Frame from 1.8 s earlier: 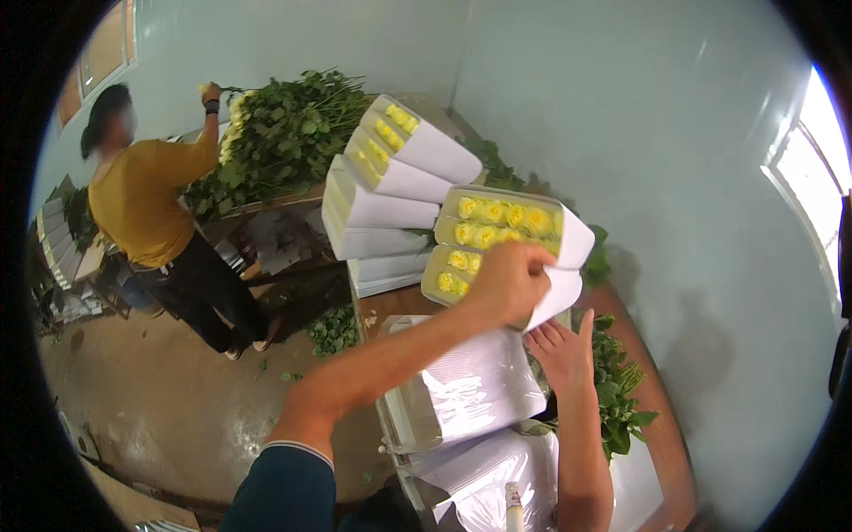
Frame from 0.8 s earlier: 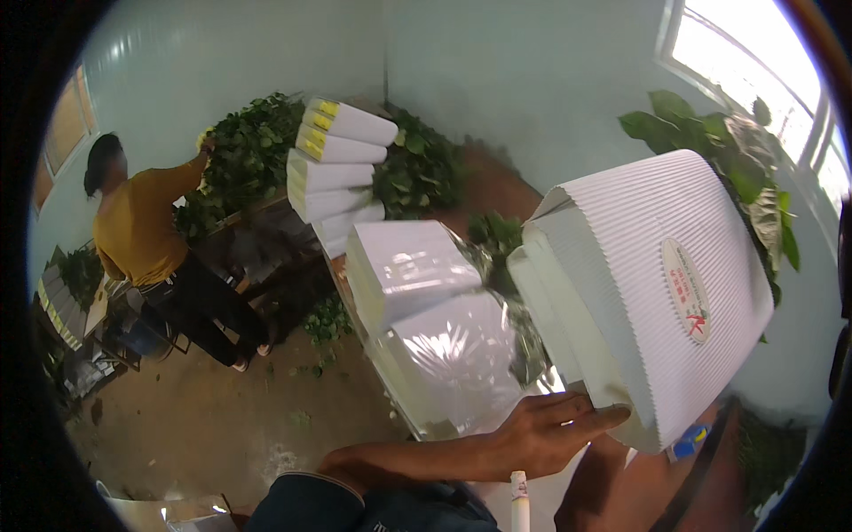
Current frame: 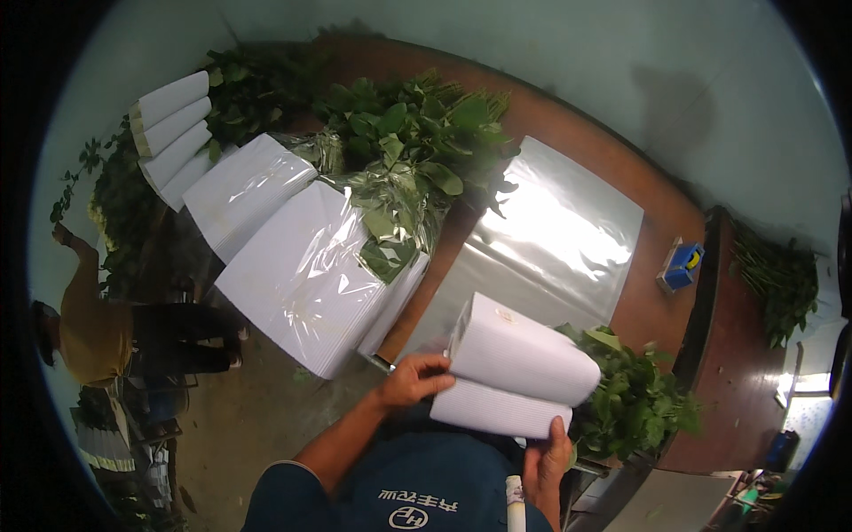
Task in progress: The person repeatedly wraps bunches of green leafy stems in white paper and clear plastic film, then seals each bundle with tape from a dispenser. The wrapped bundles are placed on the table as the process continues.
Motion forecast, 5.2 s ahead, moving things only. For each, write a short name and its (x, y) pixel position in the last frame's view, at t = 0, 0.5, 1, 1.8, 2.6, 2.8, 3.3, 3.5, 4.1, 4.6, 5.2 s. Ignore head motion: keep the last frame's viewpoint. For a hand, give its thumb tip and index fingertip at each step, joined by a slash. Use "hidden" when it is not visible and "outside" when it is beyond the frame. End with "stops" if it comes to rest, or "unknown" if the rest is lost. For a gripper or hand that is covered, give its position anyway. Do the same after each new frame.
yellow rose bundle in white corrugated paper: (566, 379) (551, 309) (567, 300) stops
clear plastic film sheet: (532, 266) (532, 266) (532, 266) (532, 266) (532, 266) (495, 325) (490, 331) (490, 329) (503, 336) (541, 303) (530, 293)
left hand: (449, 379)/(457, 372) (481, 276)/(486, 270) (508, 328)/(512, 325) (455, 337)/(449, 314) (444, 310)/(435, 304) (435, 319)/(429, 320) (439, 331)/(437, 336) (446, 355)/(446, 365) (446, 302)/(459, 313) (486, 275)/(504, 278) (541, 335)/(543, 305)
right hand: (560, 420)/(553, 407) (572, 264)/(573, 264) (577, 244)/(578, 245) (538, 291)/(545, 269) (531, 285)/(543, 262) (531, 284)/(541, 261) (532, 284)/(542, 261) (533, 285)/(543, 262) (532, 385)/(539, 372) (627, 320)/(628, 323) (616, 320)/(611, 330)

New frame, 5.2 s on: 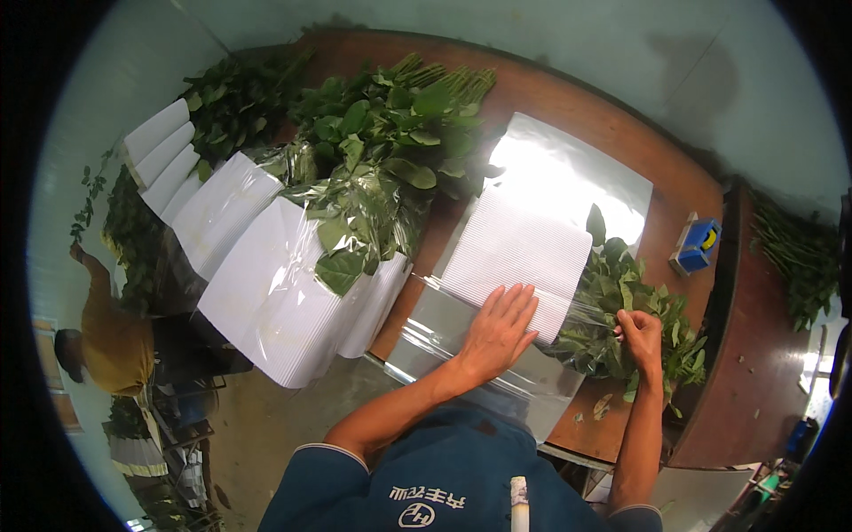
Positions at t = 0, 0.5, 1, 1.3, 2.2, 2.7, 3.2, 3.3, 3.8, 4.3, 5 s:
clear plastic film sheet: (522, 286) (556, 271) (551, 265) (540, 274) (526, 274) (530, 273) (524, 271) (524, 271) (523, 262) (538, 254) (570, 211)
left hand: (533, 332)/(535, 299) (516, 335)/(523, 302) (517, 338)/(520, 303) (534, 334)/(533, 299) (453, 305)/(455, 317) (451, 287)/(452, 288) (447, 356)/(448, 337) (450, 376)/(455, 357) (452, 260)/(445, 277) (480, 230)/(479, 224) (543, 157)/(542, 158)
right hand: (621, 310)/(616, 321) (710, 254)/(710, 259) (688, 278)/(686, 279) (690, 273)/(686, 276) (579, 232)/(591, 223) (561, 251)/(575, 224) (561, 248)/(574, 223) (561, 245)/(573, 221) (562, 243)/(574, 221) (560, 250)/(574, 226) (543, 257)/(562, 230)

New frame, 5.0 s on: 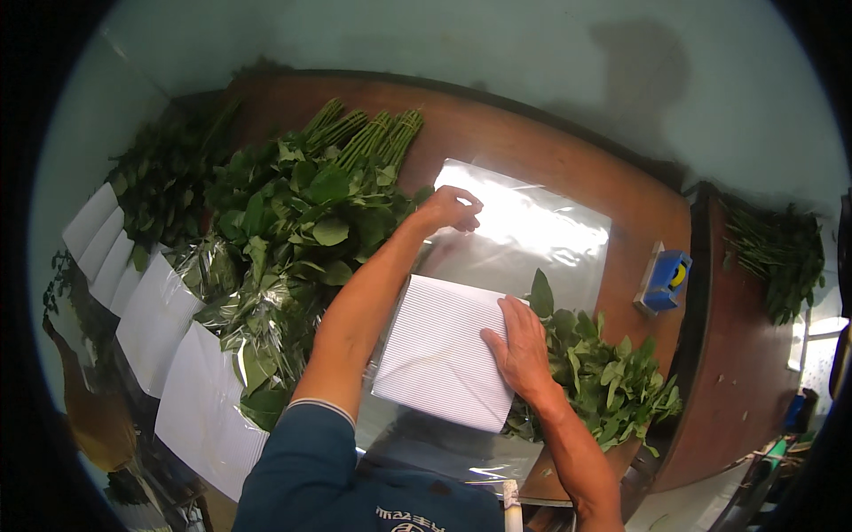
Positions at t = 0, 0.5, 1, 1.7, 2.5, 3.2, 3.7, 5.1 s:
clear plastic film sheet: (513, 273) (496, 315) (463, 368) (479, 367) (491, 366) (500, 361) (496, 361) (488, 364)
left hand: (478, 212)/(478, 210) (450, 240)/(449, 233) (400, 340)/(406, 323) (454, 366)/(463, 354) (457, 376)/(459, 357) (438, 379)/(444, 361) (438, 377)/(443, 362) (465, 390)/(479, 360)
right hand: (483, 336)/(504, 302) (496, 309)/(522, 266) (500, 378)/(497, 376) (518, 388)/(515, 384) (565, 375)/(557, 373) (669, 277)/(673, 283) (650, 321)/(646, 323) (468, 394)/(475, 404)

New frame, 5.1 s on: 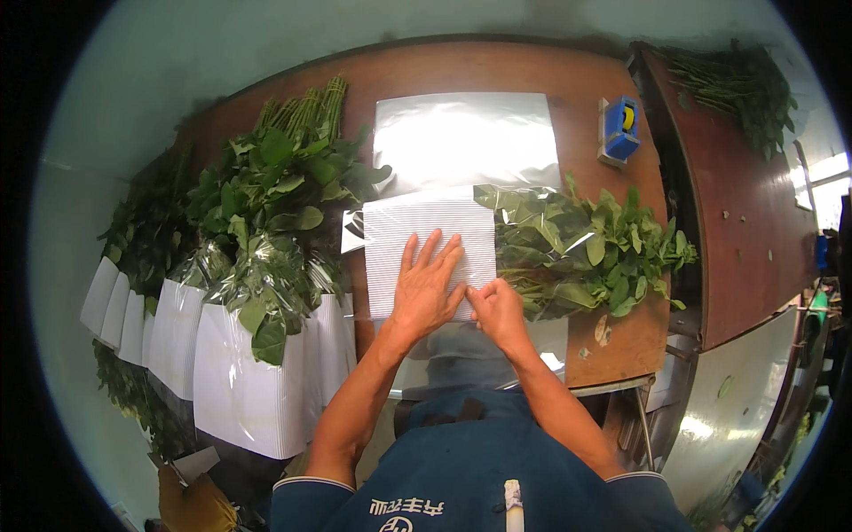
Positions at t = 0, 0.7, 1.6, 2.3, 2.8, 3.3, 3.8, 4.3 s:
left hand: (460, 284)/(459, 249) (399, 307)/(390, 271) (402, 297)/(394, 269) (402, 302)/(394, 259) (410, 304)/(401, 252) (410, 311)/(404, 253) (405, 303)/(392, 257) (548, 309)/(561, 285)
right hand: (468, 290)/(479, 300) (639, 148)/(636, 150) (635, 179)/(637, 181) (402, 257)/(402, 269) (405, 276)/(415, 270) (419, 318)/(428, 319) (466, 318)/(465, 312) (579, 248)/(577, 227)

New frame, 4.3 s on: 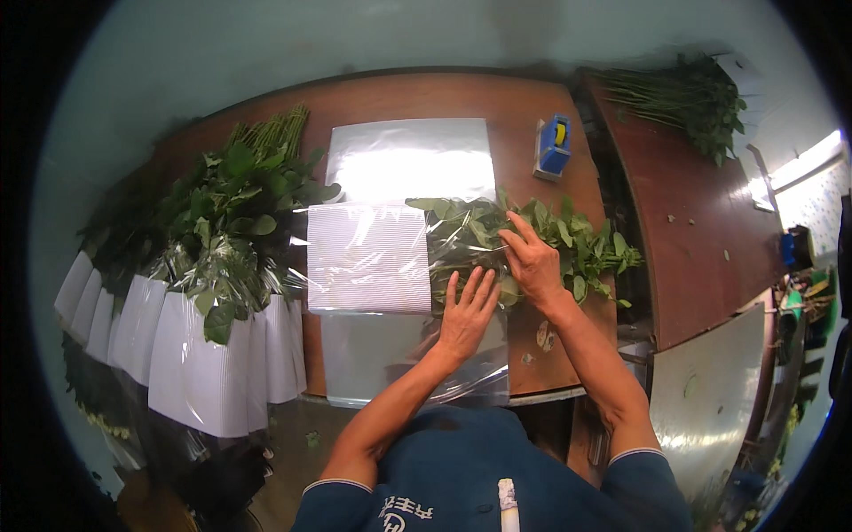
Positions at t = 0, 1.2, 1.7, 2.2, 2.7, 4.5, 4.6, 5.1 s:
clear plastic film sheet: (406, 257) (405, 260) (402, 264) (402, 258) (402, 262) (397, 261) (399, 257) (389, 261)
left hand: (486, 314)/(495, 288) (479, 287)/(483, 272) (477, 278)/(476, 272) (475, 275)/(478, 251) (475, 276)/(477, 257) (473, 272)/(477, 245) (475, 275)/(477, 244) (472, 300)/(475, 242)
right hand: (510, 251)/(505, 230) (494, 216)/(495, 213) (492, 254)/(491, 250) (485, 266)/(483, 256) (557, 143)/(564, 149) (476, 277)/(474, 294) (474, 285)/(474, 302) (568, 171)/(563, 172)

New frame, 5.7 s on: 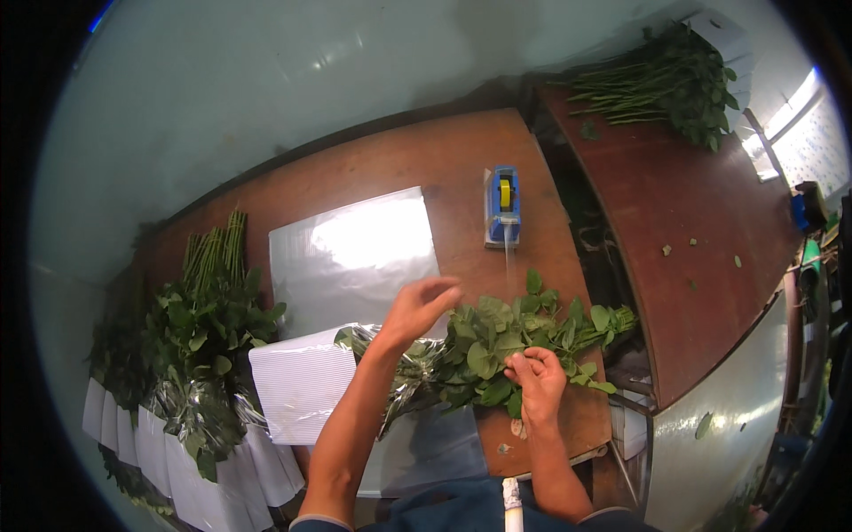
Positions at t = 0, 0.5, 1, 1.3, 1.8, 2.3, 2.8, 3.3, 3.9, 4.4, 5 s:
yellow rose bundle in white corrugated paper: (366, 375) (366, 375) (366, 375) (366, 375) (391, 362) (375, 359) (387, 419) (373, 407) (116, 440) (141, 410) (151, 419)
clear plastic film sheet: (339, 380) (339, 380) (339, 380) (339, 380) (352, 371) (329, 380) (365, 465) (355, 433) (97, 432) (126, 401) (134, 407)
long strip of clear tape: (511, 293) (503, 297) (432, 334) (429, 372) hidden hidden hidden hidden hidden hidden hidden
left hand: (459, 292)/(459, 284) (481, 246)/(476, 248) (416, 340)/(407, 334) (411, 378)/(427, 342) (451, 376)/(451, 332) (453, 393)/(443, 358) (348, 495)/(329, 433) outside/(222, 503) unknown
right hand: (518, 354)/(525, 349) (527, 339)/(533, 334) (441, 324)/(446, 316) (431, 399)/(440, 387) (443, 394)/(444, 397) (473, 366)/(466, 370) (502, 341)/(495, 340) (348, 371)/(351, 370) (143, 383)/(154, 383) (165, 337)/(174, 338) (71, 354)/(78, 349)

